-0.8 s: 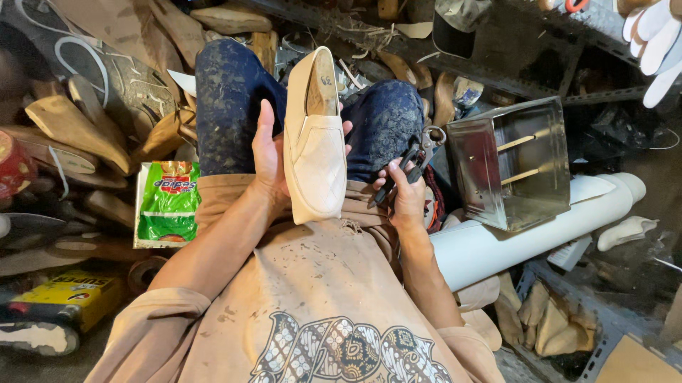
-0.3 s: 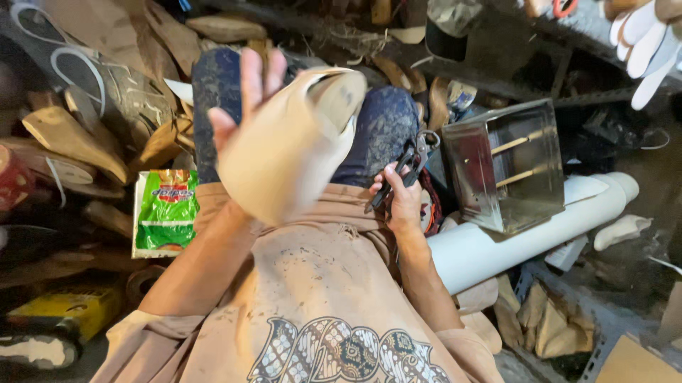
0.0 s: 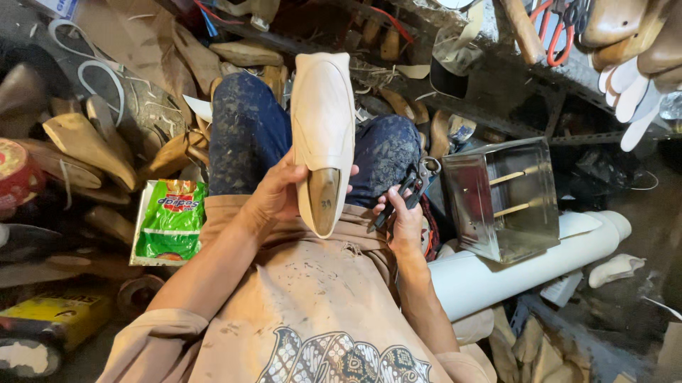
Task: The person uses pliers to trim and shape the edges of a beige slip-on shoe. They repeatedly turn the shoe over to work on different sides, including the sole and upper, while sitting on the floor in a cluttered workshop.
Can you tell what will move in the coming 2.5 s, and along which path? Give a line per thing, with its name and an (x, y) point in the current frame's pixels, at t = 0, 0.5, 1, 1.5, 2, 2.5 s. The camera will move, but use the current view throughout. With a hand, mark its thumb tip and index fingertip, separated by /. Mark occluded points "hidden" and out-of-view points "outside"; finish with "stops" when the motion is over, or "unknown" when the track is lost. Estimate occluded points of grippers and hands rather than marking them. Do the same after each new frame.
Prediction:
beige slip-on shoe on wooden last: (323, 140) (334, 160) (342, 167) (345, 160) (337, 175) (352, 155)
black-handled metal pliers: (408, 190) (407, 192) (412, 120) (423, 120) (421, 121) (412, 113)
left hand: (309, 172)/(328, 136) (329, 193)/(327, 146) (322, 140)/(321, 113) (374, 124)/(370, 111) (378, 128)/(385, 117) (362, 129)/(353, 90)
right hand: (390, 191)/(392, 191) (390, 192)/(391, 192) (370, 145)/(386, 141) (385, 136)/(391, 134) (387, 140)/(389, 144) (388, 137)/(391, 128)

